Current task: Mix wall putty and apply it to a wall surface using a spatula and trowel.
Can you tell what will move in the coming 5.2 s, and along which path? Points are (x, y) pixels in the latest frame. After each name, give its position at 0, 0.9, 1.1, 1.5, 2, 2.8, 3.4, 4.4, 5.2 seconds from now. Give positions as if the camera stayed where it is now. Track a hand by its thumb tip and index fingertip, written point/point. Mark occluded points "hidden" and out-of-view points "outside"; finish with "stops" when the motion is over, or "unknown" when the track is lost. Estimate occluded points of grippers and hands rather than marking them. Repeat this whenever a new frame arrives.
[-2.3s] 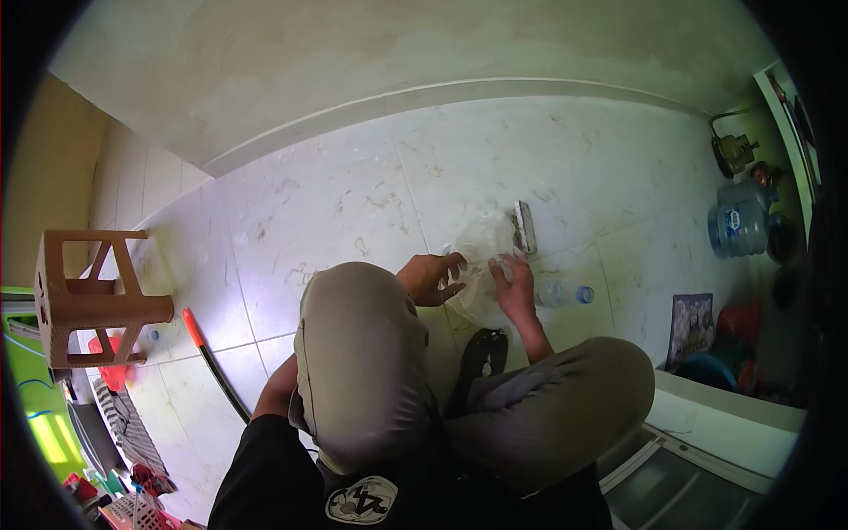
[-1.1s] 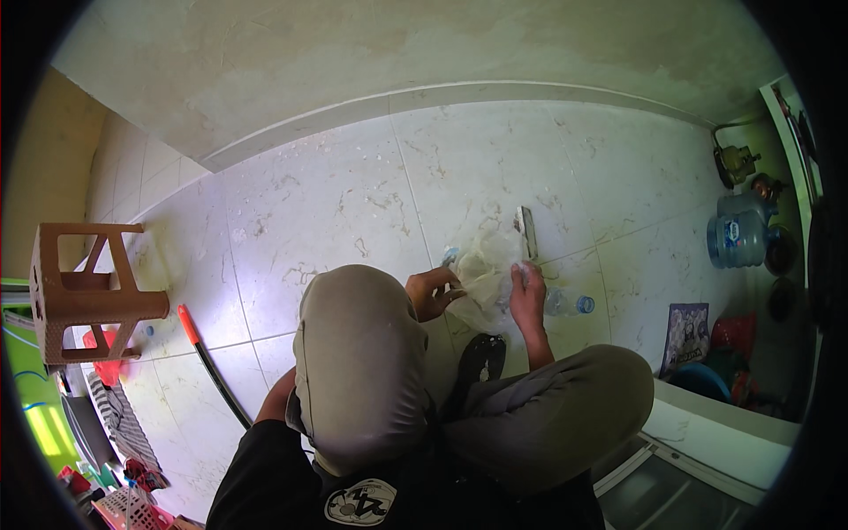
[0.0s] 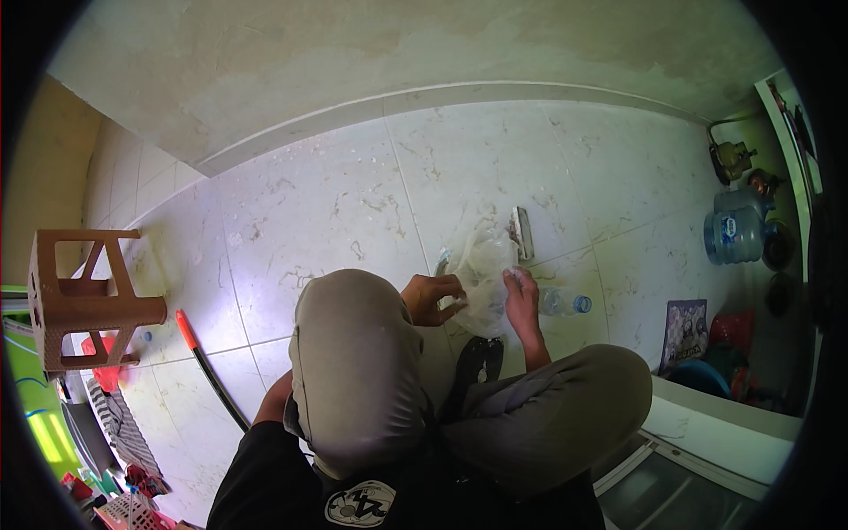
clear plastic bag of white putty powder: (482, 276) (486, 279) (488, 280) (487, 283) (489, 289) (489, 294) (390, 219) (379, 215) (379, 215)
light blue plastic putty tub: (449, 262) (449, 262) (449, 262) (449, 262) (449, 262) (449, 262) (449, 262) (464, 278) (466, 276)
left hand: (462, 309)/(463, 291) (452, 289)/(445, 281) (452, 288)/(445, 281) (444, 275)/(438, 273) (448, 279)/(440, 273) (454, 308)/(448, 288) (364, 229)/(390, 223) (448, 323)/(430, 256) (451, 315)/(452, 242)
right hand: (504, 270)/(505, 268) (522, 267)/(523, 264) (525, 267)/(527, 264) (525, 266)/(529, 264) (525, 267)/(528, 265) (520, 275)/(524, 276) (442, 206)/(444, 175) (489, 300)/(491, 291) (487, 314)/(482, 296)

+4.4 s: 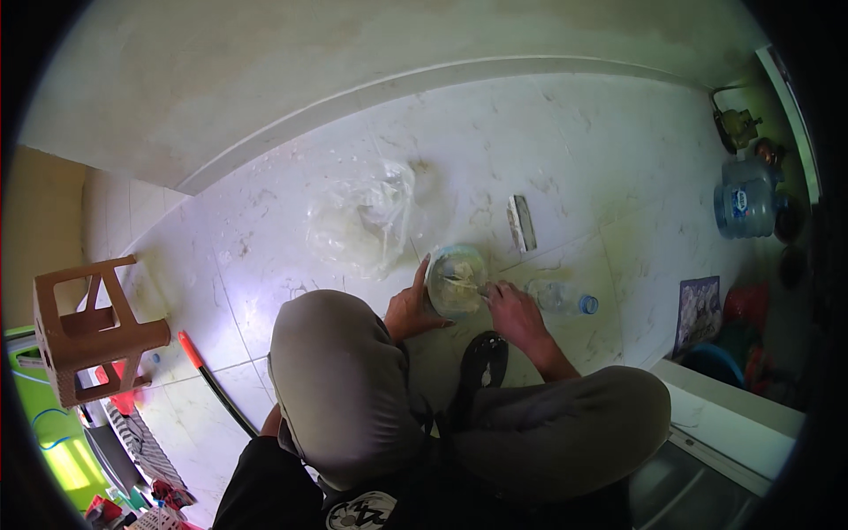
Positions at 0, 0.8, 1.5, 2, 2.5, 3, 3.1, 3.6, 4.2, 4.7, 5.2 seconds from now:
metal putty spatula: (478, 291) (477, 298) (466, 279) (470, 290) (477, 294) (470, 304) (470, 303) (470, 292) (462, 298) (460, 295) (478, 284)
left hand: (446, 324)/(422, 254) (448, 316)/(443, 238) stops
right hand: (487, 298)/(489, 288) (486, 313)/(480, 294) (479, 296)/(471, 277) (482, 305)/(476, 288) (483, 298)/(494, 297) (471, 313)/(485, 323) (470, 308)/(483, 316) (479, 311)/(478, 297) (482, 322)/(467, 300) (480, 315)/(470, 297) (494, 305)/(489, 287)

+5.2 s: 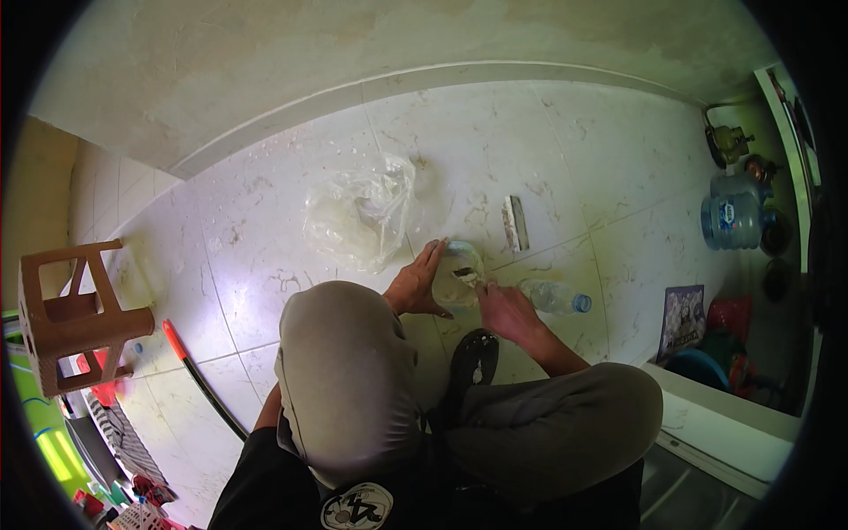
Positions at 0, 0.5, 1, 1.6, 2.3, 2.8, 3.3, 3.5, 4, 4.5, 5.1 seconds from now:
metal putty spatula: (474, 282) (476, 296) (473, 302) (463, 299) (468, 278) (457, 281) (464, 289) (462, 301) (473, 290) (466, 288) (452, 303)
right hand: (488, 304)/(484, 286) (480, 301)/(490, 303) (477, 301)/(480, 314) (478, 320)/(467, 298) (488, 299)/(471, 275) (477, 301)/(461, 280) (466, 299)/(467, 291) (462, 311)/(462, 295) (496, 300)/(478, 283) (487, 305)/(469, 284) (472, 333)/(455, 308)

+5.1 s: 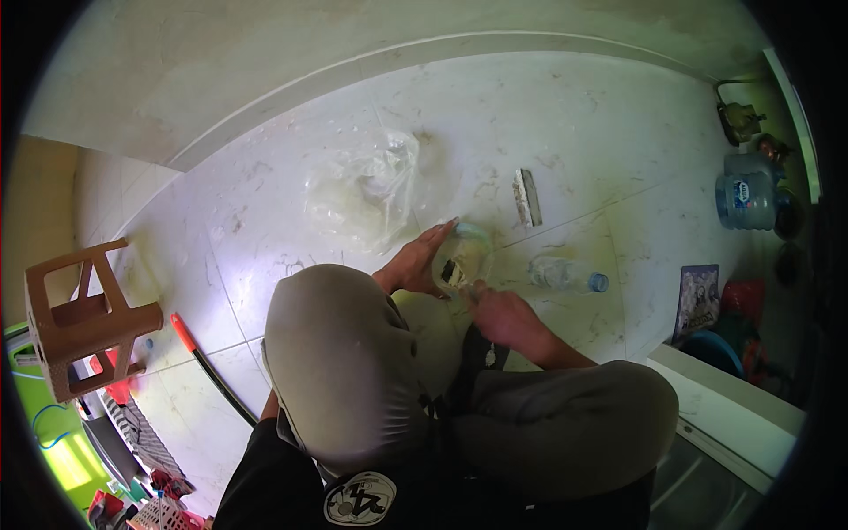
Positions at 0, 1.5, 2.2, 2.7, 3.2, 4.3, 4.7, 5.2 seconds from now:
metal putty spatula: (462, 282) (502, 290) (504, 279) (495, 279) (512, 285) (517, 298) (506, 274) (501, 276)
right hand: (483, 313)/(465, 287) (514, 313)/(508, 295) (519, 285)/(514, 288) (501, 285)/(504, 300) (517, 299)/(514, 291) (533, 316)/(525, 301) (514, 285)/(516, 274) (509, 282)/(513, 284)

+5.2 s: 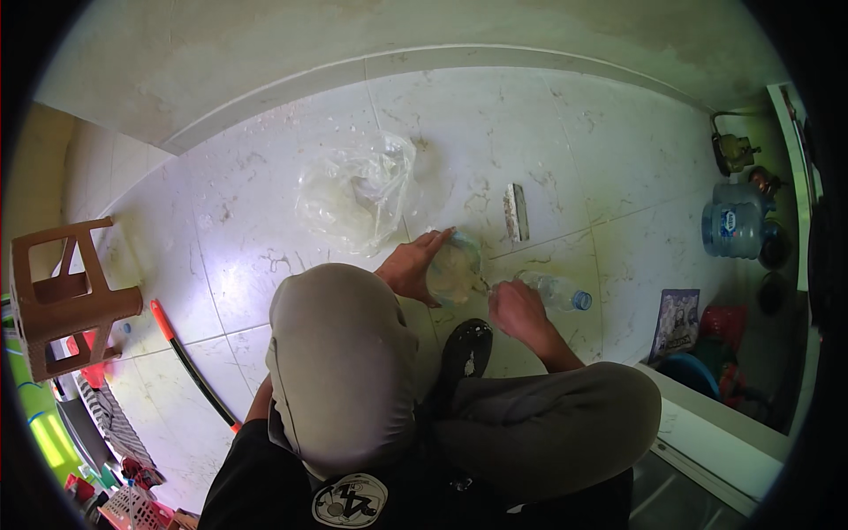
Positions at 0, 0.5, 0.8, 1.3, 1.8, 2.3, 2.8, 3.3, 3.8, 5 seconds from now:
light blue plastic putty tub: (453, 270) (450, 261) (448, 261) (443, 263) (448, 260) (444, 263) (445, 262) (453, 260) (458, 244) (466, 174)
metal putty spatula: (485, 288) (489, 292) (480, 288) (467, 281) (508, 305) (460, 278) (495, 303) (486, 267) (478, 246) (485, 170)
left hand: (435, 302)/(449, 223) (431, 295)/(443, 217) (426, 294)/(441, 217) (423, 294)/(441, 219) (438, 295)/(448, 222) (422, 297)/(440, 220) (426, 296)/(440, 220) (435, 294)/(440, 216) (441, 283)/(443, 193) (453, 233)/(424, 104)
right hand: (493, 294)/(497, 296) (490, 301)/(491, 288) (483, 298)/(484, 283) (481, 309)/(471, 288) (512, 323)/(509, 310) (468, 279)/(476, 301) (500, 306)/(505, 326) (490, 289)/(491, 269) (487, 274)/(484, 254) (499, 215)/(488, 180)

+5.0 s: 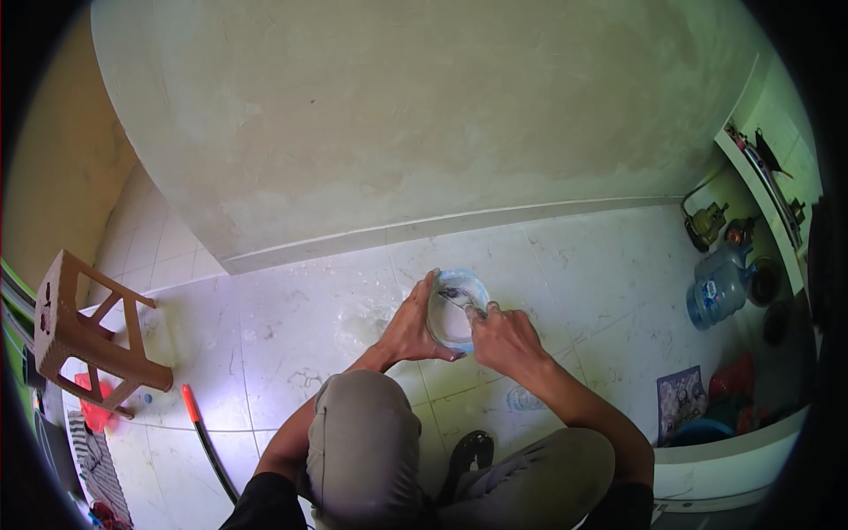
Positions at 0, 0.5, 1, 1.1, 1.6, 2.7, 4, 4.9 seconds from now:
light blue plastic putty tub: (457, 310) (458, 316) (458, 323) (456, 319) (453, 314) (455, 308) (457, 310) (468, 325)
metal putty spatula: (468, 305) (489, 298) (483, 310) (483, 305) (473, 310) (483, 324) (478, 334) (511, 307)
left hand: (451, 350)/(429, 266) (451, 358)/(435, 270) (447, 366)/(439, 272) (446, 363)/(435, 270) (446, 358)/(427, 268) (452, 353)/(426, 266) (456, 352)/(423, 271) (461, 369)/(447, 282)
right hand: (479, 332)/(471, 312) (503, 304)/(499, 298) (497, 317)/(491, 301) (503, 319)/(494, 300) (497, 329)/(479, 313) (494, 325)/(489, 316) (495, 344)/(486, 329) (526, 316)/(524, 303)

